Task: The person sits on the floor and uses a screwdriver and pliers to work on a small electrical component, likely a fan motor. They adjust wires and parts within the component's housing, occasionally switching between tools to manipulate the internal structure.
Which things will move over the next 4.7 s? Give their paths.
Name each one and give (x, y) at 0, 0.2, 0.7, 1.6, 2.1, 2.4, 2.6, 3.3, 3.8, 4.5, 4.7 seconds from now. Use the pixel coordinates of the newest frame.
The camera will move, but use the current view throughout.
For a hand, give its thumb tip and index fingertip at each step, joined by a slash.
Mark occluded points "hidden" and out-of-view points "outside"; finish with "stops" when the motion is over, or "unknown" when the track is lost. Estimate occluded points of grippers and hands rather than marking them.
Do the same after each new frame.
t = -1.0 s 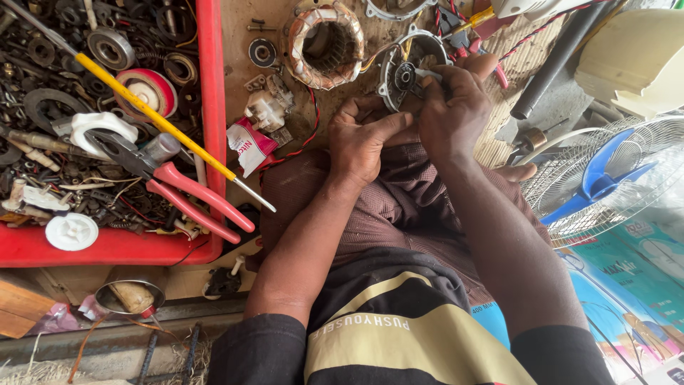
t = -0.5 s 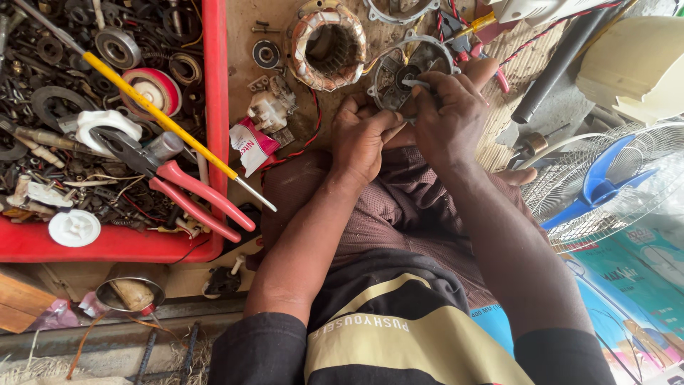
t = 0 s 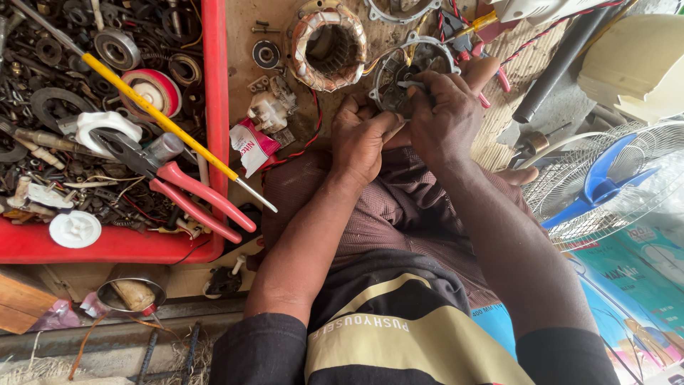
round metal motor end housing: (411, 75) (412, 75) (407, 76) (407, 69) (404, 66) (406, 69) (405, 69) (407, 68) (377, 93) (433, 82) (433, 82)
small grey scraping strip: (410, 84) (410, 82) (437, 72) (430, 86) (402, 79) (402, 78) (401, 78) (405, 78) (499, 115) (585, 162) (576, 167)
left hand: (397, 116)/(384, 91) (397, 116)/(383, 91) (390, 109)/(383, 90) (393, 109)/(381, 82) (393, 109)/(378, 83) (393, 110)/(380, 85) (393, 109)/(380, 84) (395, 108)/(382, 83) (363, 124)/(345, 101) (213, 250)/(213, 236) (172, 234)/(200, 247)
right hand: (415, 91)/(419, 79) (413, 88)/(417, 77) (441, 81)/(446, 66) (440, 92)/(439, 78) (414, 84)/(413, 70) (411, 84)/(413, 67) (415, 86)/(414, 69) (418, 81)/(419, 67) (501, 132)/(489, 113) (549, 191)/(559, 179) (552, 193)/(562, 186)

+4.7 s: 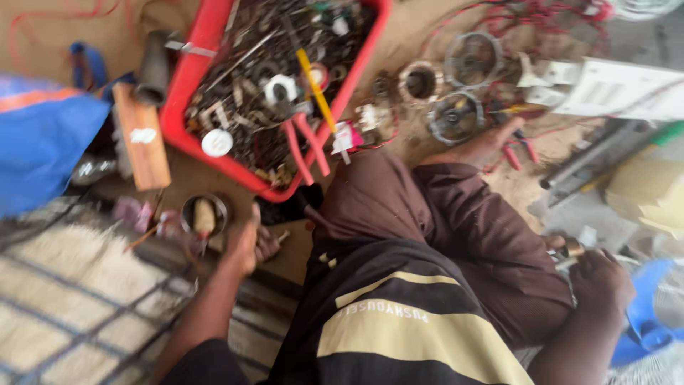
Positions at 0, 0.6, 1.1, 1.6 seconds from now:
black smartphone: (286, 207) (306, 198) (307, 195) (287, 230)
left hand: (255, 205)/(265, 226) (283, 196)/(305, 194) (280, 195)/(297, 190) (240, 228)/(235, 223)
right hand: (571, 261)/(580, 257) (573, 213)/(583, 219) (558, 206)/(564, 210) (509, 203)/(504, 199)

